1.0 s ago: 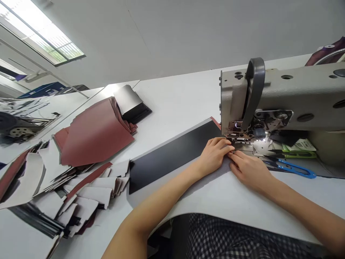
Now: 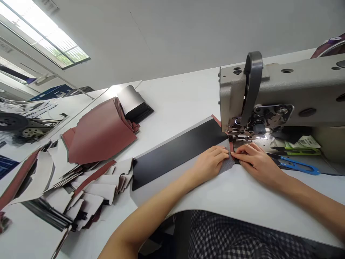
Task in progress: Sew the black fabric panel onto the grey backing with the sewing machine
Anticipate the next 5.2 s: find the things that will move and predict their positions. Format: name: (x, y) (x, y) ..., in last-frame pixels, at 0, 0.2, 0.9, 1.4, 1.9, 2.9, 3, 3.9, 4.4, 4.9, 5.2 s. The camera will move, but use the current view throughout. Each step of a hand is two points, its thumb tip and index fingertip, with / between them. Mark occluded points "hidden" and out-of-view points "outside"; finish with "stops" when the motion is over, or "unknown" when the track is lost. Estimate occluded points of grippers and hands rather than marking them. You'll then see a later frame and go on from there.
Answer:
grey backing with black fabric panel: (180, 158) (179, 158) (181, 143) (181, 142) (200, 191) (202, 191) (203, 194) (194, 205) (195, 206) (197, 198) (196, 197)
left hand: (223, 160)/(229, 160) (225, 165)/(230, 160) (223, 146)/(227, 144) (222, 141)/(227, 139) (226, 156)/(228, 147) outside/(162, 248) outside/(162, 242) (139, 258)/outside (152, 257)/(161, 256) outside/(168, 242) outside/(167, 242)
right hand: (241, 159)/(229, 156) (240, 166)/(230, 160) (238, 159)/(229, 148) (238, 159)/(230, 151) (239, 159)/(230, 153) (227, 183)/(215, 173) (227, 183)/(215, 173) (218, 247)/(195, 252) (182, 153)/(183, 142) (179, 142)/(187, 127) (180, 143)/(187, 126)

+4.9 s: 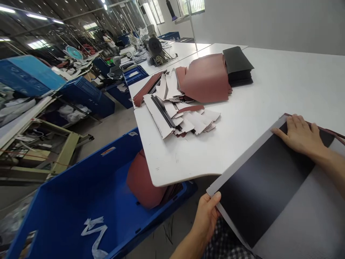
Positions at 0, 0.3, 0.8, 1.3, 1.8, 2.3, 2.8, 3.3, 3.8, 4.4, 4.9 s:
grey backing with black fabric panel: (288, 189) (288, 187) (298, 192) (285, 191) (290, 187) (286, 179) (290, 176) (319, 178) (319, 178) (285, 177) (283, 175)
left hand: (222, 192)/(227, 190) (223, 192)/(224, 189) (267, 181)/(272, 169) (285, 181)/(289, 168) (344, 210)/outside unknown
right hand: (275, 127)/(289, 118) (275, 127)/(289, 118) (273, 129)/(287, 118) (291, 168)/(282, 153) (344, 255)/(322, 230) (342, 238)/(320, 218) outside outside outside outside outside

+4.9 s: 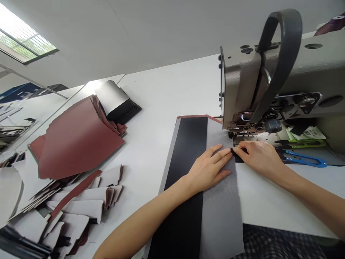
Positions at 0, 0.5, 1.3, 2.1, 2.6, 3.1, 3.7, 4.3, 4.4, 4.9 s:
grey backing with black fabric panel: (201, 184) (202, 184) (203, 175) (204, 175) (203, 171) (205, 160) (220, 143) (240, 119) (240, 119) (205, 170)
small black fabric tab: (233, 151) (235, 152) (233, 141) (235, 141) (231, 137) hidden hidden hidden hidden hidden
small green and white label: hidden hidden hidden hidden hidden hidden hidden (309, 161) (274, 167) (226, 150)
left hand: (231, 172)/(232, 156) (231, 171)/(232, 158) (232, 159)/(232, 147) (231, 157)/(231, 146) (231, 155)/(231, 144) (228, 142)/(227, 135) (305, 132)/(321, 140) (301, 168)/(305, 162) (272, 165)/(279, 159) (229, 167)/(230, 155)
right hand: (237, 147)/(247, 158) (240, 156)/(235, 149) (244, 150)/(235, 147) (250, 157)/(240, 153) (242, 149)/(232, 143) (246, 156)/(235, 152) (319, 192)/(315, 188) outside/(344, 194) outside (255, 171)/(247, 172)

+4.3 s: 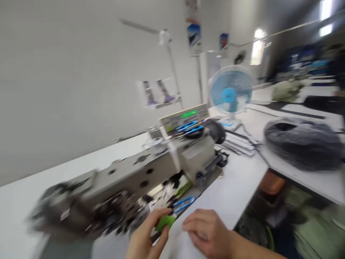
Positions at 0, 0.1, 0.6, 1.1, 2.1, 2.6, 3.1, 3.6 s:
grey backing with black fabric panel: (73, 248) (73, 248) outside outside outside outside outside outside
small green and white label: (165, 222) (141, 256) outside (117, 257) (119, 257) outside (116, 258) (120, 251)
left hand: (159, 236)/(164, 225) (137, 256)/(147, 239) outside outside/(121, 257) outside outside outside outside
right hand: (186, 236)/(181, 235) (185, 239)/(174, 241) outside (133, 257)/outside (131, 258)/outside (132, 256)/outside outside outside/(123, 256)

